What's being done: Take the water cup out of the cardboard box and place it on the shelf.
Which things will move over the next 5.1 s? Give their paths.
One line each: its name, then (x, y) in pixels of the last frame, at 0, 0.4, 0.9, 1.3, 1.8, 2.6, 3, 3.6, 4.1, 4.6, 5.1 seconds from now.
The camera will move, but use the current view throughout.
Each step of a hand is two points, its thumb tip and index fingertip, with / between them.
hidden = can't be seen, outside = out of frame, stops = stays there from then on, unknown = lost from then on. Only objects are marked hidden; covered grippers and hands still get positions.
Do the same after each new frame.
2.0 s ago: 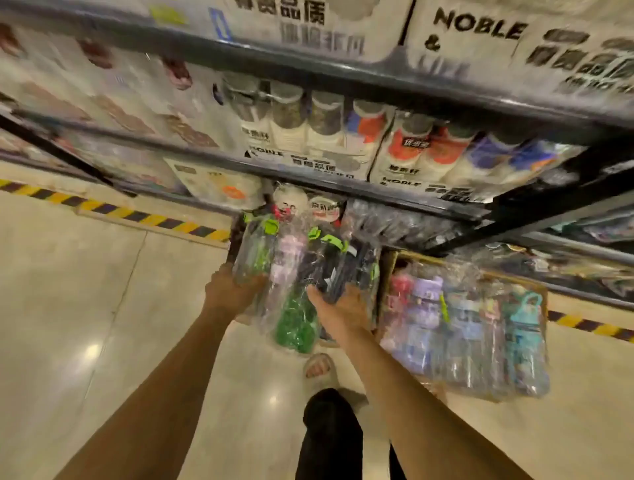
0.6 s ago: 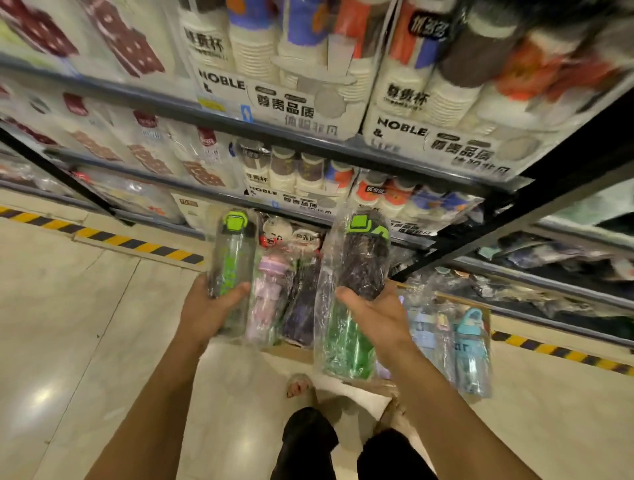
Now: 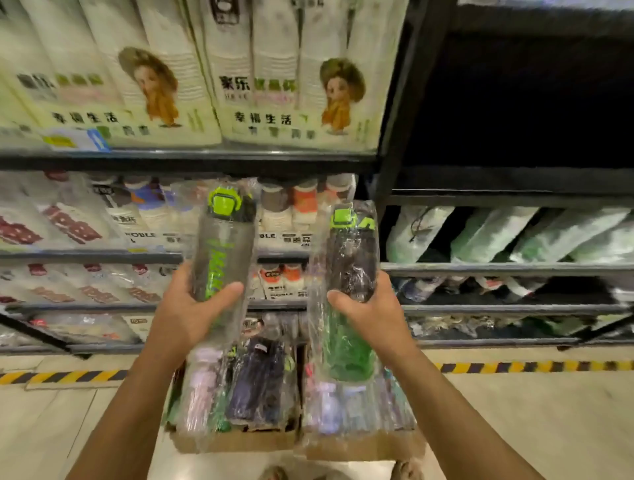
grey bottle with green MAKE IT lettering: (222, 265) (439, 158) outside outside outside outside outside outside stops
black-green bottle with square green latch: (349, 292) (604, 192) outside outside outside outside outside outside outside hidden hidden
left hand: (238, 285)/(221, 261) (451, 195)/(419, 156) outside outside outside outside outside outside (612, 94)/(551, 47) (274, 336)/(227, 300) (167, 390)/(149, 376)
right hand: (328, 294)/(349, 279) (537, 196)/(579, 172) outside outside outside outside outside outside outside (367, 306)/(377, 250) (219, 379)/(244, 351)

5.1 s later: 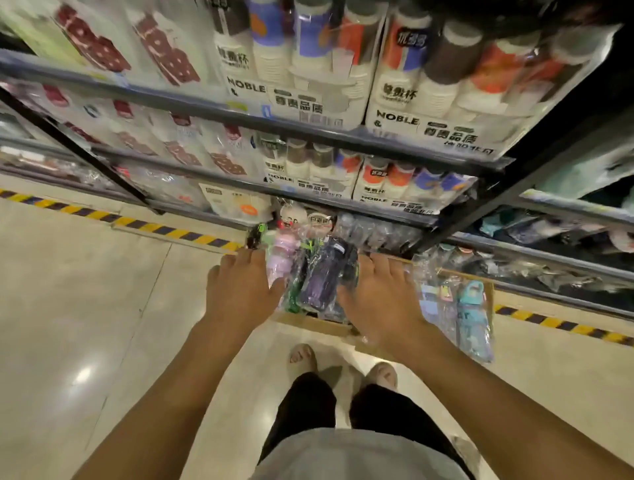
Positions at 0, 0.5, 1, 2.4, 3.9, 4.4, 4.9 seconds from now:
pink bottle with lilac bands: (281, 259) (283, 261) (282, 262) outside hidden hidden hidden
dark purple bottle with white lettering: (323, 273) (323, 272) (324, 270) outside hidden hidden hidden
left hand: (283, 276)/(261, 256) (292, 272)/(261, 260) (292, 276)/(273, 266) outside unknown
right hand: (342, 281)/(365, 256) (309, 271)/(344, 264) (303, 270)/(339, 269) outside unknown

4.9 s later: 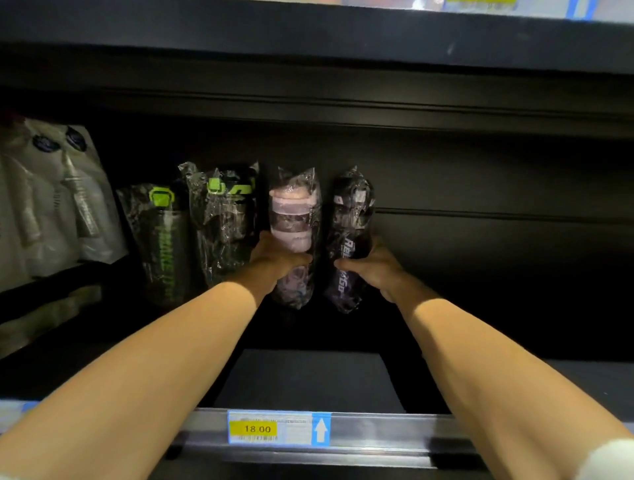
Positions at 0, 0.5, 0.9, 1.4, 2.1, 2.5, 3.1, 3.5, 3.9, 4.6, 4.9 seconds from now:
left hand: (314, 259)/(283, 240) (308, 261)/(278, 244) (259, 301)/(229, 269) unknown
right hand: (334, 265)/(355, 241) (336, 263)/(360, 244) (323, 298)/(363, 283) outside unknown

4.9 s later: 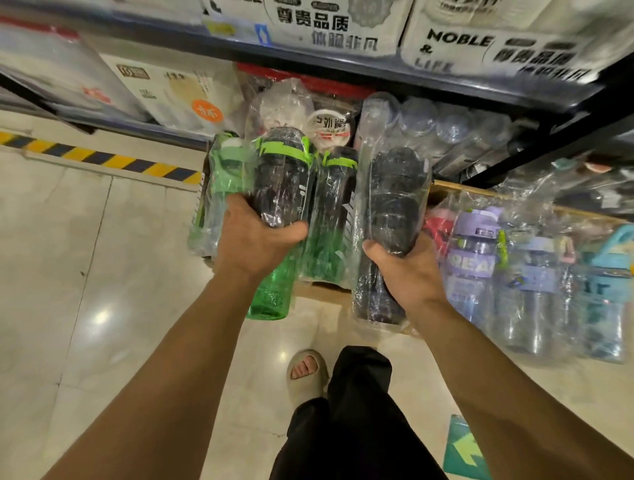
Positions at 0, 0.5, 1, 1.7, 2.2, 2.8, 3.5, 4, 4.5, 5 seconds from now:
black-green gradient bottle with lime band: (277, 223) (121, 263) hidden hidden hidden hidden hidden hidden hidden hidden
smoky grey bottle with black lid: (389, 236) outside hidden hidden hidden hidden hidden hidden hidden hidden
left hand: (302, 226)/(262, 202) (156, 358)/(29, 227) unknown
right hand: (365, 243)/(382, 232) (541, 371)/outside unknown

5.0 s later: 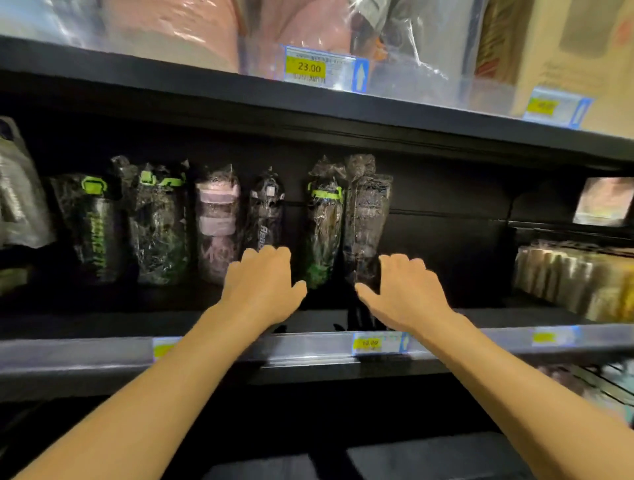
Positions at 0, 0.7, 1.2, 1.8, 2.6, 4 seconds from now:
left hand: (304, 280)/(284, 259) outside unknown
right hand: (355, 283)/(383, 265) outside unknown

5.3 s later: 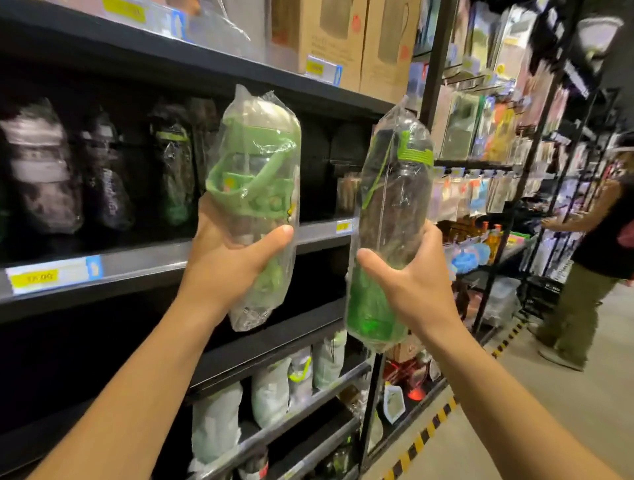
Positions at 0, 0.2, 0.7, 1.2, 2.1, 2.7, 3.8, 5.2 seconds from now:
pale green bottle with cream cap and handle: (255, 208) (276, 186) (292, 166) (284, 162) (261, 178) (266, 175) (290, 198) hidden
black-green gradient bottle with lime strap: (390, 233) (371, 202) (344, 165) (322, 158) (294, 171) (296, 169) (320, 193) hidden
left hand: (290, 228)/(244, 183) (298, 205)/(270, 170) (304, 177)/(282, 159) (291, 172)/(277, 161) (267, 188)/(240, 184) (268, 193)/(239, 183) (230, 390)/(189, 377) unknown
right hand: (362, 251)/(400, 220) (347, 219)/(377, 193) (328, 176)/(335, 159) (304, 174)/(315, 156) (278, 183)/(290, 173) (286, 189)/(300, 177) (287, 357)/(294, 325) unknown

